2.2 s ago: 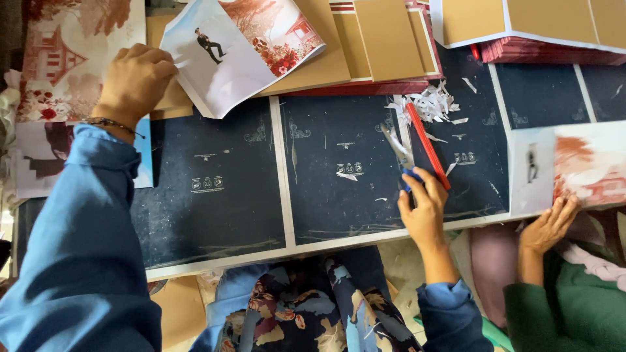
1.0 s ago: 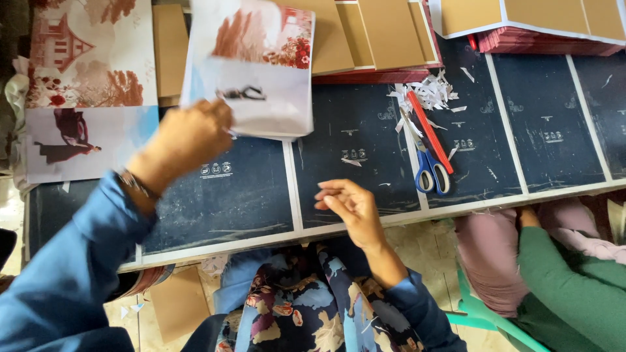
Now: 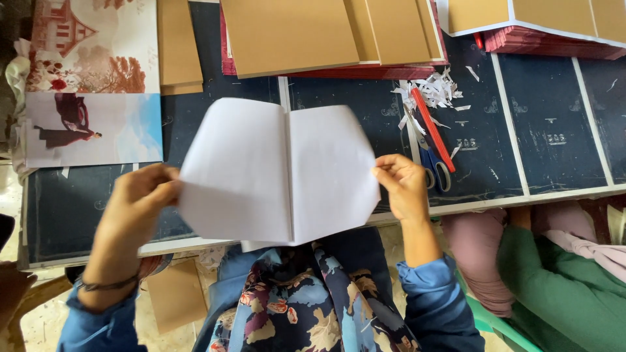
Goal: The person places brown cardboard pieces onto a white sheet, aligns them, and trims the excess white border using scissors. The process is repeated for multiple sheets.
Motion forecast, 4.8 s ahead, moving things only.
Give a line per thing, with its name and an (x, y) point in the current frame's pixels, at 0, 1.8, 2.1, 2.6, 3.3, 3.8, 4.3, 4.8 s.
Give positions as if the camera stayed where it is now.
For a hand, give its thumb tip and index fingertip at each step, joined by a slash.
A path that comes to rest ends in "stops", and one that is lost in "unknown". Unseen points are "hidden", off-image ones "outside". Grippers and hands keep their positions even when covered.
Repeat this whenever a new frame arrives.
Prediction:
white sheet with printed front: (282, 172) (210, 179) stops
small brown cardboard piece: (398, 31) (385, 25) (404, 23) (348, 137) (335, 170) (336, 169) (330, 171) (326, 173)
left hand: (177, 187)/(182, 188) (44, 226)/(45, 213) (97, 195)/(101, 183) (328, 188)/(324, 168) (311, 214)/(309, 193) (310, 215)/(309, 195) (309, 214)/(309, 190) (308, 215)/(308, 195)
right hand: (373, 170)/(376, 163) (392, 46)/(431, 30) (426, 31)/(444, 26) (382, 172)/(403, 151) (360, 201)/(373, 181) stops

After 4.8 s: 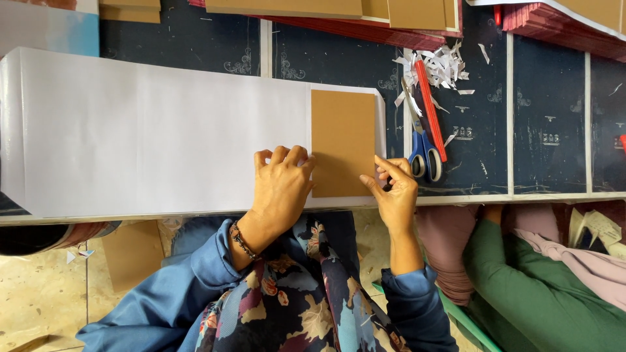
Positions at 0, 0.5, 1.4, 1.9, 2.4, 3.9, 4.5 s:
small brown cardboard piece: (343, 144) (344, 142) (366, 149) stops
large brown cardboard piece: (284, 8) (284, 8) (284, 8) (292, 3) outside (254, 152) (254, 155)
left hand: (308, 186)/(310, 165) (292, 173)/(308, 166) (266, 51)/(264, 23) unknown
right hand: (360, 178)/(375, 157) (363, 174)/(373, 158) (398, 164)/(411, 159) (410, 164)/(421, 154) (440, 143)/(406, 129) (332, 191)/(334, 169) (329, 191)/(331, 168)

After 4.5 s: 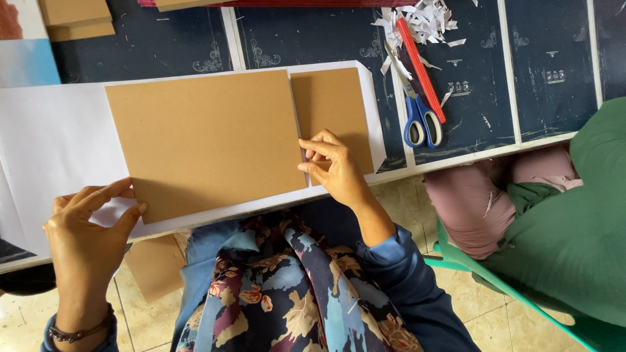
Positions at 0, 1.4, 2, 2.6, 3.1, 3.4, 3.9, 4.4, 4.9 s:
large brown cardboard piece: (208, 143) (210, 140) (194, 144) (189, 149) (191, 152) (198, 152) (224, 139) stops
left hand: (138, 206)/(133, 184) (147, 206)/(142, 183) (155, 199)/(149, 180) (147, 197)/(149, 183) (151, 192)/(162, 181) (155, 205)/(158, 186) (173, 192)/(171, 173) (55, 213)/(45, 198) (102, 192)/(95, 170)
right hand: (300, 166)/(297, 142) (303, 165)/(297, 139) (309, 163)/(305, 138) (309, 161)/(305, 133) (318, 151)/(313, 123) (318, 156)/(312, 127) (336, 116)/(332, 99) outside (362, 36)/(390, 3)

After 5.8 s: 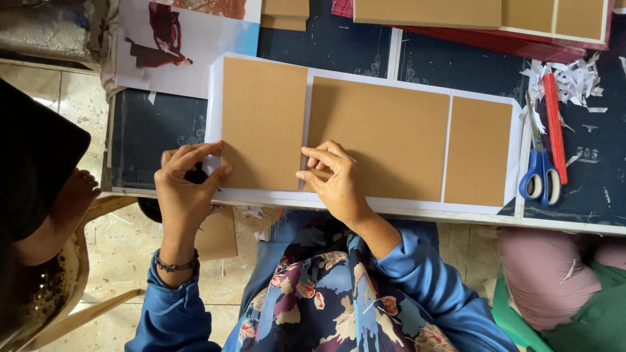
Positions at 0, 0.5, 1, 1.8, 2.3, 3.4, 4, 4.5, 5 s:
left hand: (233, 169)/(220, 144) (232, 164)/(218, 140) (233, 163)/(219, 137) (234, 162)/(224, 138) (217, 158)/(220, 133) (226, 175)/(223, 146) (226, 176)/(222, 145) (224, 175)/(220, 144) (222, 172)/(218, 142)
right hand: (296, 173)/(301, 151) (295, 172)/(301, 150) (296, 170)/(301, 150) (297, 170)/(298, 144) (305, 166)/(302, 146) (303, 172)/(301, 140) stops

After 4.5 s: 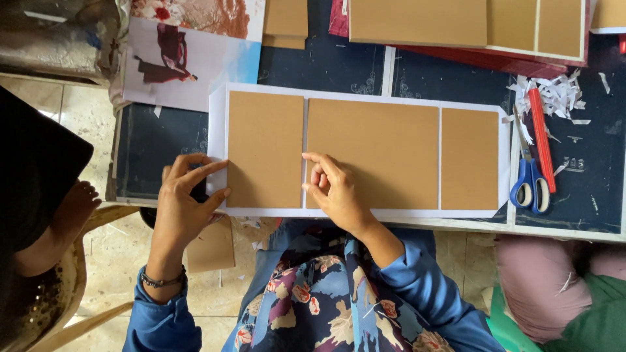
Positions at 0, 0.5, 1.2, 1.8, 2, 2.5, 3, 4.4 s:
medium brown cardboard piece: (265, 150) (265, 152) (270, 153) (306, 136) stops
blue-handled scissors: (527, 169) (527, 169) (527, 169) (527, 169) (527, 169) (553, 162) (553, 177) (553, 177)
small white paper scrap: (508, 119) (508, 119) (508, 119) (508, 119) (508, 119) (508, 119) (496, 110) (545, 135)
left hand: (229, 193)/(225, 163) (226, 190)/(223, 161) (228, 193)/(222, 161) (277, 169)/(280, 136) (284, 175)/(288, 137) (307, 181)/(309, 149) (298, 179)/(300, 147) (296, 183)/(297, 149)
right hand: (305, 186)/(304, 158) (304, 189)/(301, 155) (303, 189)/(300, 158) (302, 188)/(297, 161) (371, 175)/(370, 160) (542, 166)/(551, 157) (505, 114)/(506, 107) (538, 135)/(539, 134)

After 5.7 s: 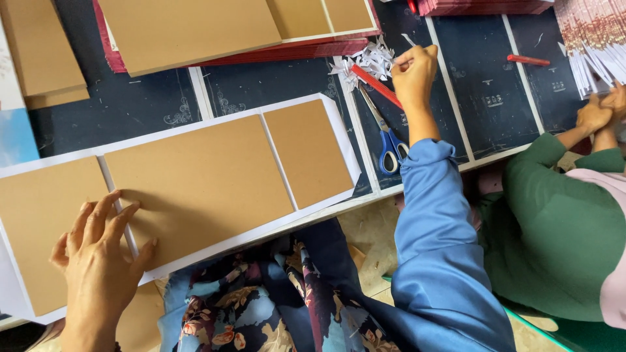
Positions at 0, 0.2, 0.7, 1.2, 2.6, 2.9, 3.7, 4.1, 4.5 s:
white sheet with printed front: (109, 182) (109, 182) (109, 182) (130, 212) (181, 266) (186, 259) (140, 241) (101, 226) (112, 232)
small brown cardboard piece: (308, 154) (308, 154) (308, 154) (308, 154) (306, 159) (322, 134) (263, 174) (229, 198) (230, 195)
large brown cardboard piece: (198, 190) (198, 190) (198, 190) (204, 191) (223, 228) (241, 213) (163, 178) (95, 147) (108, 144)
medium brown cardboard piece: (51, 220) (51, 220) (51, 220) (45, 245) (128, 304) (138, 291) (60, 175) outside (30, 53)
blue-handled scissors: (387, 140) (387, 140) (387, 140) (387, 140) (387, 140) (387, 140) (387, 140) (396, 138) (396, 174)
long red stick tool: (379, 87) (379, 87) (382, 94) (268, 197) (208, 198) (300, 171) (396, 92) (405, 111) (405, 111)
left hand: (151, 245)/(137, 209) (148, 246)/(140, 216) (209, 258)/(209, 230) (227, 274)/(223, 237) outside (104, 322)/(89, 314) unknown
right hand: (398, 65)/(399, 61) (396, 75)/(402, 53) (381, 91)/(379, 79) (275, 174)/(278, 176) (213, 185)/(183, 174) (290, 150)/(301, 153) (401, 92)/(401, 81) (399, 155)/(406, 146) (389, 194)/(393, 187)

